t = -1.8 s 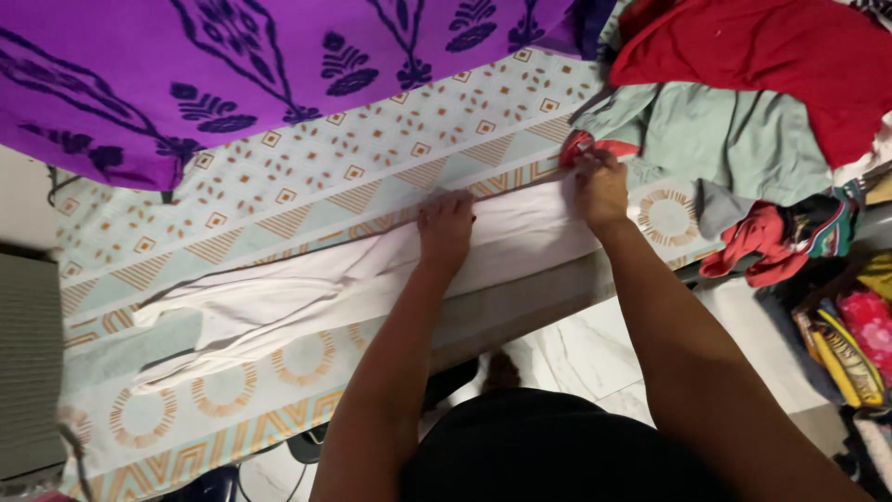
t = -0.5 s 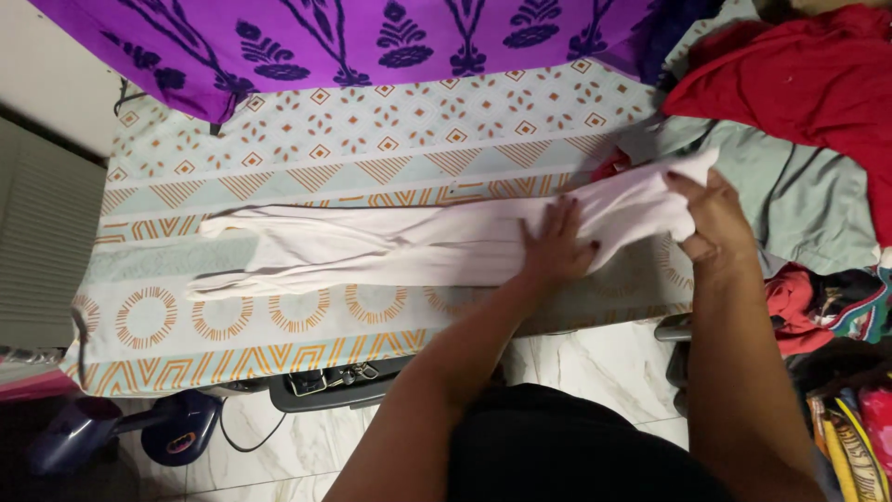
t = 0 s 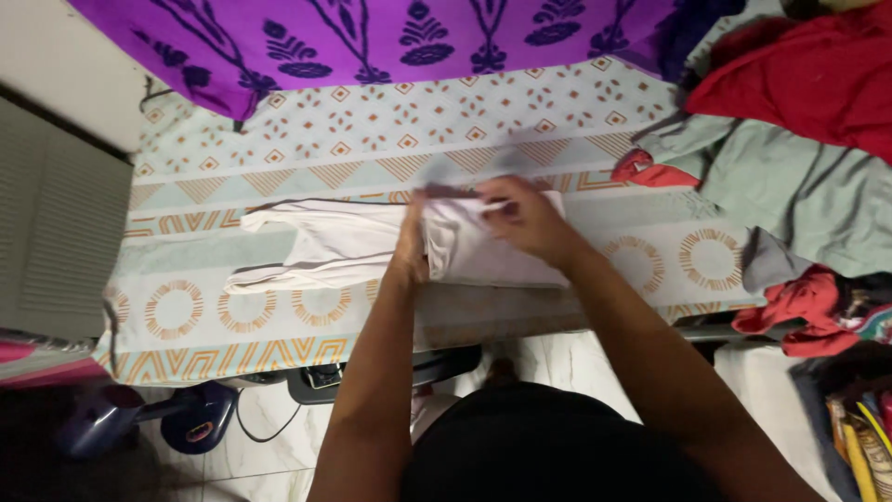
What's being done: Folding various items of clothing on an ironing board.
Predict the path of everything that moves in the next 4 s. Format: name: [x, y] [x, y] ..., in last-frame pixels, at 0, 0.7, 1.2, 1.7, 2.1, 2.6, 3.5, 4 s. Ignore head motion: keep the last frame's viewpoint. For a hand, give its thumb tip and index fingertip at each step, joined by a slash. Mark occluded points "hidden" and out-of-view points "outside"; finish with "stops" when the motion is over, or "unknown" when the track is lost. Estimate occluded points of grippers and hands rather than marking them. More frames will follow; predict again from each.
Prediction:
white tank top: [439, 243] [440, 248] [447, 251] [403, 265] [393, 264] [404, 264] [409, 264] [411, 248]
left hand: [428, 196]/[454, 200] [497, 262]/[474, 223] [464, 277]/[444, 234] [285, 251]/[336, 250] [339, 257]/[318, 228] [364, 238]/[353, 214] [347, 222]/[339, 217] [394, 229]/[384, 197]
right hand: [494, 219]/[489, 198] [550, 238]/[551, 220] [455, 212]/[459, 175] [336, 283]/[324, 258] [412, 252]/[407, 230] [452, 253]/[453, 232] [447, 218]/[452, 206] [430, 242]/[440, 209]

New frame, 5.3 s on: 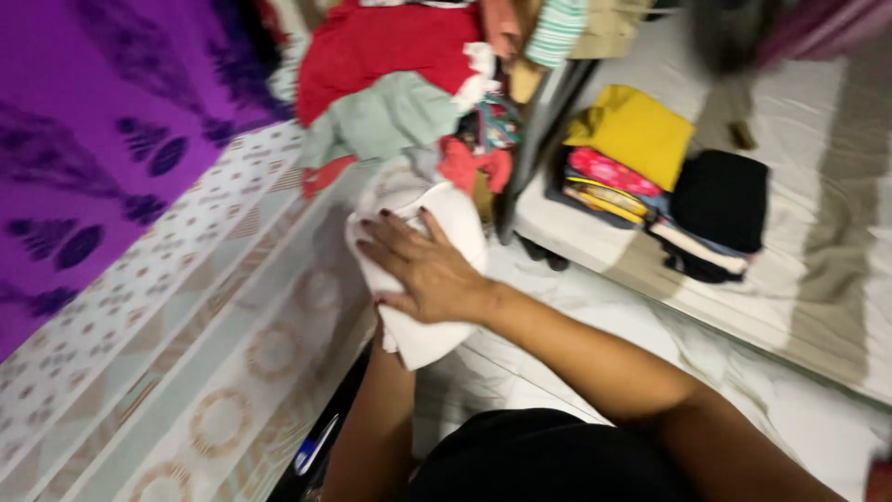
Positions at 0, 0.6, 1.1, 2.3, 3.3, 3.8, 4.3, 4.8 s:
white tank top: [421, 272] [590, 187] [695, 180] [695, 121] [695, 141] [703, 147] [701, 116] [682, 157]
left hand: [403, 274]/[404, 238] [548, 167]/[566, 158] [657, 160]/[666, 172] [651, 162]/[631, 129] [686, 148]/[670, 112] [682, 133]/[674, 96] [673, 132]/[661, 91] [558, 148]/[542, 129]
right hand: [381, 305]/[364, 255] [629, 171]/[656, 140] [732, 163]/[722, 162] [700, 163]/[700, 131] [664, 113]/[671, 105] [670, 106]/[668, 108] [647, 76]/[648, 68] [546, 148]/[532, 148]

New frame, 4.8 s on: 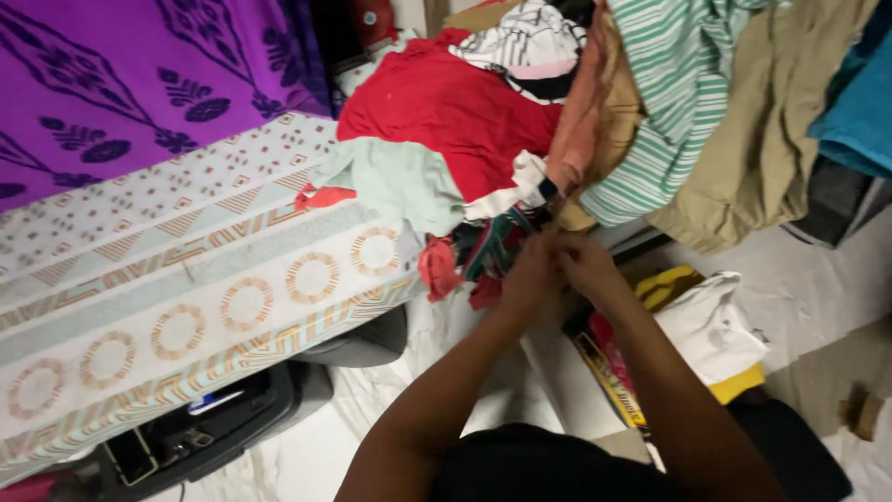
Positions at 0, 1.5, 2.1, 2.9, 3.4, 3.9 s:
red short-sleeved shirt: [439, 112] [362, 122] [183, 85] [136, 160] [188, 293] [230, 281]
left hand: [559, 264]/[556, 237] [403, 181]/[379, 126] [22, 32]/[71, 5] outside [62, 319]/[111, 289] [191, 335]/[170, 316]
right hand: [560, 255]/[550, 245] [311, 102]/[310, 86] [319, 180]/[324, 89] [289, 131]/[285, 116] [179, 296]/[157, 278] [267, 331]/[271, 314]

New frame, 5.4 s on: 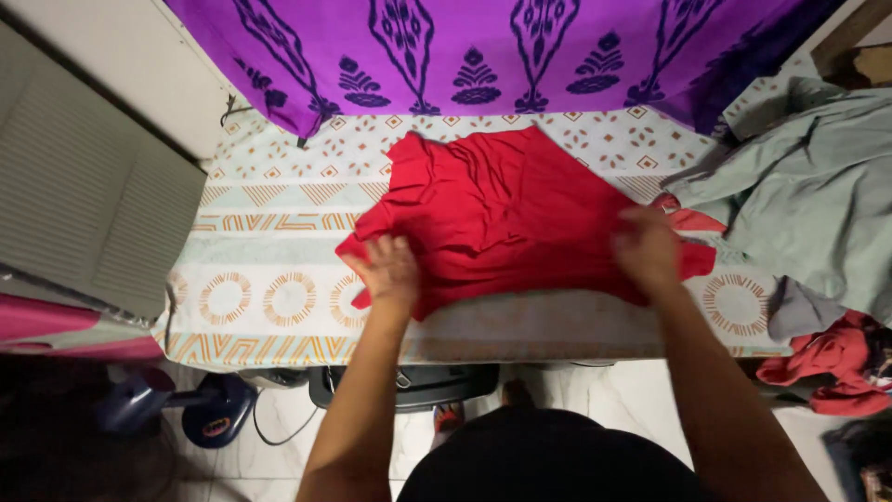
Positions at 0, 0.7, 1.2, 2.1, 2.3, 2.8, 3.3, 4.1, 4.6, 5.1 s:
red short-sleeved shirt: [509, 223] [510, 228] [516, 218] [535, 228] [538, 233] [533, 234] [557, 209] [538, 211] [536, 212] [539, 222]
left hand: [401, 262]/[393, 245] [408, 202]/[383, 190] [417, 194]/[391, 166] [438, 313]/[437, 303] [440, 329]/[439, 315] [432, 340]/[433, 322] [422, 236]/[423, 233] [412, 283]/[385, 276] [388, 271]/[389, 278] [370, 282]/[357, 289]
right hand: [623, 242]/[629, 216] [612, 156]/[613, 152] [616, 203]/[640, 155] [667, 312]/[675, 295] [678, 322]/[685, 307] [672, 298]/[682, 283] [775, 235]/[763, 228] [706, 260]/[746, 258] [700, 263]/[696, 255] [718, 283]/[720, 272]

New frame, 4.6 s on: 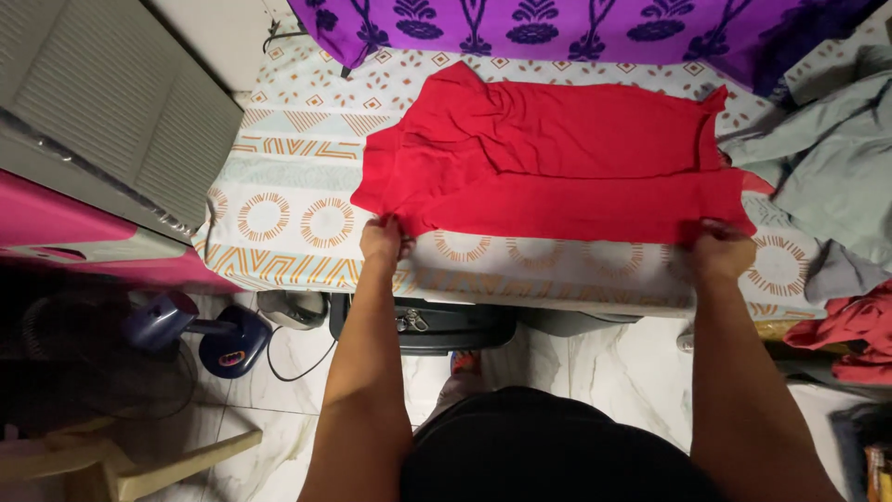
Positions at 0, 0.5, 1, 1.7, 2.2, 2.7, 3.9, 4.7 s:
red short-sleeved shirt: [546, 162] [548, 170] [563, 179] [546, 170] [546, 170] [546, 170] [542, 205] [550, 214]
left hand: [391, 212]/[391, 220] [372, 221]/[358, 226] [383, 219]/[361, 222] [484, 235]/[477, 201] [440, 222]/[417, 189] [452, 215]/[431, 180] [386, 152]/[368, 134] [434, 180]/[420, 154]
right hand: [708, 234]/[706, 225] [724, 254]/[728, 244] [737, 257]/[739, 253] [521, 239]/[523, 206] [501, 238]/[506, 203] [482, 228]/[483, 192] [725, 143]/[736, 128] [695, 236]/[707, 218]

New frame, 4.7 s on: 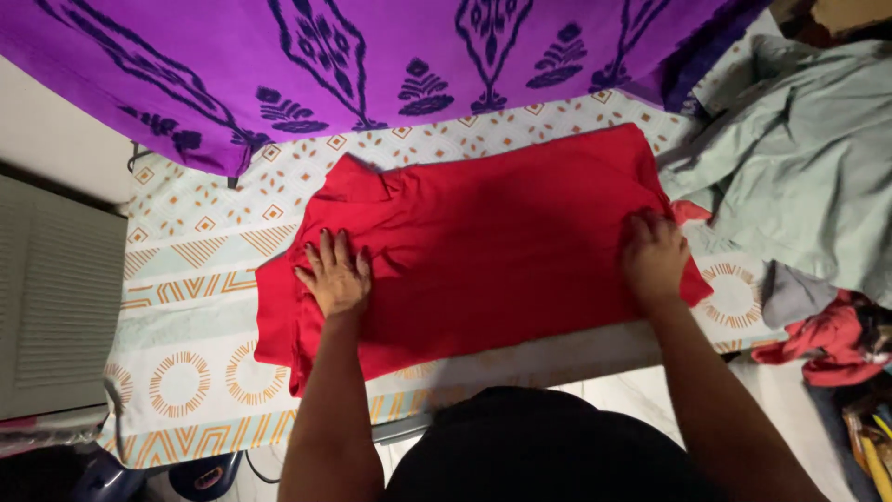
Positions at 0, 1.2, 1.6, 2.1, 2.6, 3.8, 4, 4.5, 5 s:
red short-sleeved shirt: [488, 254] [478, 258] [490, 248] [490, 248] [480, 261] [499, 271] stops
left hand: [361, 255]/[338, 231] [393, 263]/[372, 232] [483, 272]/[472, 236] [442, 240]/[425, 203] [352, 193]/[314, 191] [352, 287]/[336, 277] [353, 281]/[334, 275] [354, 277]/[353, 269] [331, 256]/[307, 254]
right hand: [630, 241]/[636, 221] [656, 209]/[666, 204] [656, 209]/[655, 198] [550, 222]/[555, 193] [549, 155]/[540, 140] [668, 222]/[687, 211] [646, 246]/[663, 222] [425, 248]/[421, 224] [497, 222]/[495, 210]

